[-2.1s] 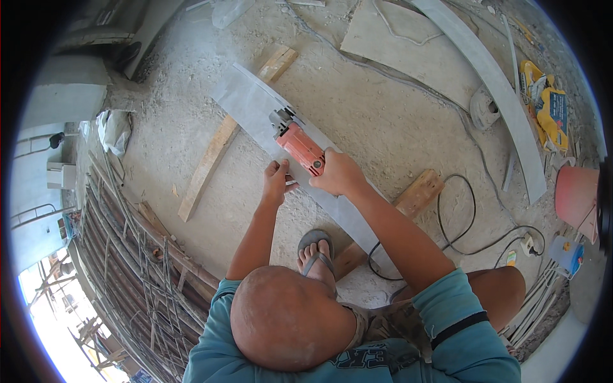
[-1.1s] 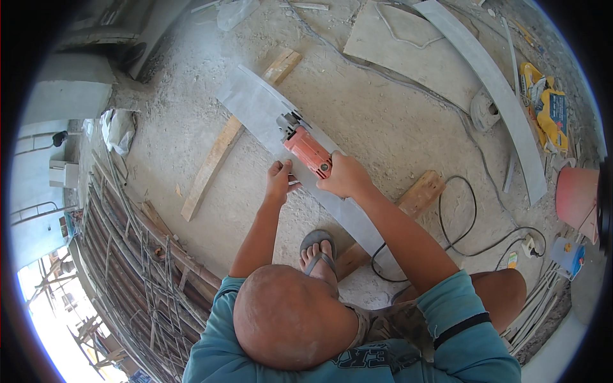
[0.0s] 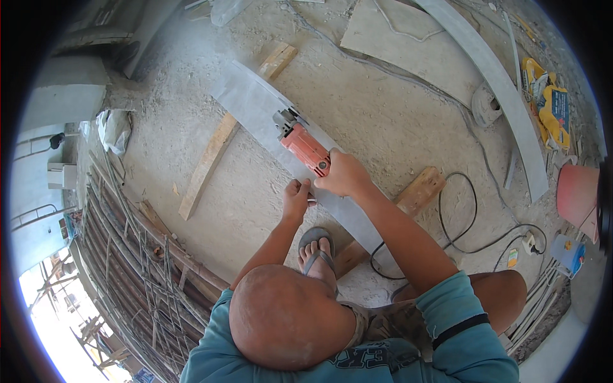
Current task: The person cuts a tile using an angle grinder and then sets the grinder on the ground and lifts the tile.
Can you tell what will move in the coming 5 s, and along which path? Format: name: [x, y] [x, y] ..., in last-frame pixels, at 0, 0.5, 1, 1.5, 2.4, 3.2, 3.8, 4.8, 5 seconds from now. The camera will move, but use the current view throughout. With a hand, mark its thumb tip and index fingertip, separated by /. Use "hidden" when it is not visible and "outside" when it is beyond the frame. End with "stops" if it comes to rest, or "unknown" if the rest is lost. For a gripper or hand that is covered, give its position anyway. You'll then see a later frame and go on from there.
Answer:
orange angle grinder: [305, 147] [310, 154] [306, 152] [305, 150] [314, 152] [411, 102] [406, 86] [308, 151] [308, 150]
left hand: [307, 180]/[309, 187] [307, 180]/[308, 186] [306, 180]/[308, 186] [306, 179]/[308, 184] [309, 180]/[307, 186] [447, 133]/[428, 126] [429, 109]/[405, 108] [314, 161]/[316, 152] [311, 159]/[314, 151]
right hand: [322, 183]/[334, 167] [327, 190]/[339, 175] [323, 189]/[336, 172] [321, 185]/[334, 168] [330, 187]/[338, 167] [423, 159]/[416, 134] [411, 142]/[395, 125] [325, 184]/[333, 165] [322, 182]/[331, 165]

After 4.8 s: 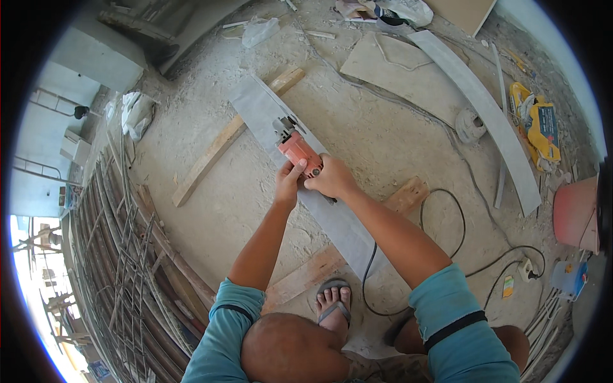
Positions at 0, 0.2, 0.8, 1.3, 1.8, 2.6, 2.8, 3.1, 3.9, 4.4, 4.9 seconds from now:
orange angle grinder: [300, 152] [300, 151] [298, 150] [298, 150] [298, 150] [300, 156] [301, 156] [304, 157] [308, 163] [310, 166] [315, 171]
left hand: [304, 160]/[307, 157] [301, 158]/[306, 156] [298, 156]/[305, 157] [297, 155]/[304, 158] [298, 178]/[292, 182] [297, 178]/[299, 182] [297, 178]/[299, 182] [297, 177]/[299, 182] [301, 184]/[303, 192] stops
right hand: [311, 184]/[321, 169] [309, 182]/[319, 170] [306, 180]/[318, 167] [306, 179]/[317, 168] [305, 181]/[317, 169] [308, 186]/[318, 180] [310, 186]/[321, 181] [313, 189]/[323, 183] unknown

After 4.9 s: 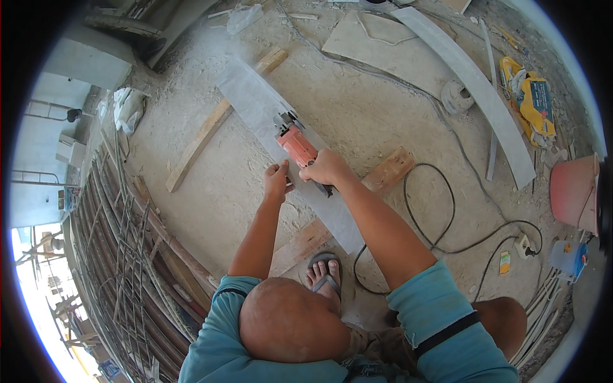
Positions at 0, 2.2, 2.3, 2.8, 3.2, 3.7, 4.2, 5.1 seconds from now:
orange angle grinder: [298, 146] [313, 166] [314, 166] [311, 152] [370, 93] [413, 85] [363, 95] [313, 162]
left hand: [285, 160]/[288, 166] [295, 169]/[299, 175] [296, 169]/[300, 174] [278, 162]/[282, 169] [272, 188]/[274, 194] [348, 256]/[342, 243] [354, 308]/[344, 283] [319, 175]/[321, 171]
right hand: [308, 177]/[318, 173] [321, 196]/[332, 187] [323, 196]/[334, 187] [318, 188]/[326, 172] [374, 134]/[383, 122] [405, 116]/[411, 114] [377, 131]/[379, 121] [323, 195]/[331, 182]

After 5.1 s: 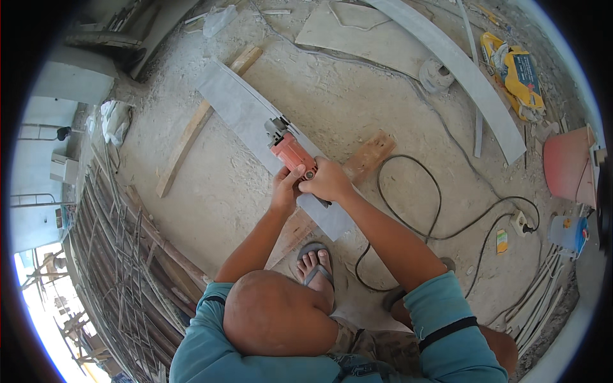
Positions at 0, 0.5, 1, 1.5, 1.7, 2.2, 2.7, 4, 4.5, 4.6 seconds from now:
orange angle grinder: [293, 154] [294, 157] [293, 157] [294, 158] [296, 158] [297, 160] [297, 160] [307, 168] stops
left hand: [300, 166]/[303, 162] [300, 169]/[304, 166] [298, 167]/[304, 165] [299, 168]/[304, 166] [299, 168]/[305, 169] [292, 177]/[296, 179] [289, 174]/[293, 177] [291, 178]/[297, 185] stops
right hand: [305, 186]/[313, 173] [305, 188]/[314, 176] [304, 187]/[314, 175] [305, 188]/[315, 175] [306, 188]/[316, 175] [306, 189]/[317, 176] [307, 190]/[319, 178] [318, 199]/[327, 185] [318, 201]/[328, 188] [320, 203]/[329, 189]

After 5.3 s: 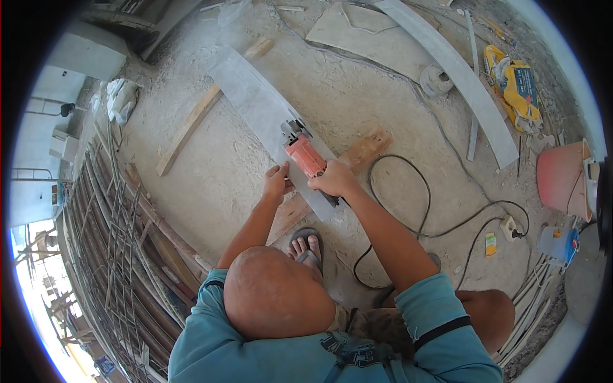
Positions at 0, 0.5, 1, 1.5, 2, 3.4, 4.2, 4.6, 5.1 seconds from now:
orange angle grinder: [306, 156] [309, 161] [308, 159] [312, 164] [313, 164] [316, 170] [316, 169] [321, 176] [322, 177]
right hand: [314, 186]/[323, 177] [317, 192]/[327, 180] [317, 191]/[326, 180] [321, 195]/[330, 184] [321, 195]/[331, 183] [324, 201]/[332, 191] [325, 201]/[333, 191] [329, 206]/[339, 193] [330, 208]/[339, 195]

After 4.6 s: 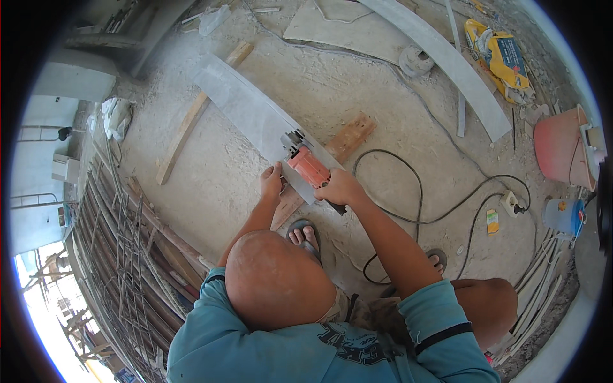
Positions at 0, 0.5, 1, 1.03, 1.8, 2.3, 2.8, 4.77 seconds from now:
orange angle grinder: [309, 168] [310, 169] [312, 172] [313, 172] [320, 179] [325, 184] hidden [342, 199]
right hand: [319, 196]/[329, 183] [320, 199]/[329, 185] [323, 202]/[331, 189] [323, 202]/[332, 190] [330, 211]/[338, 199] [334, 215]/[345, 200] unknown

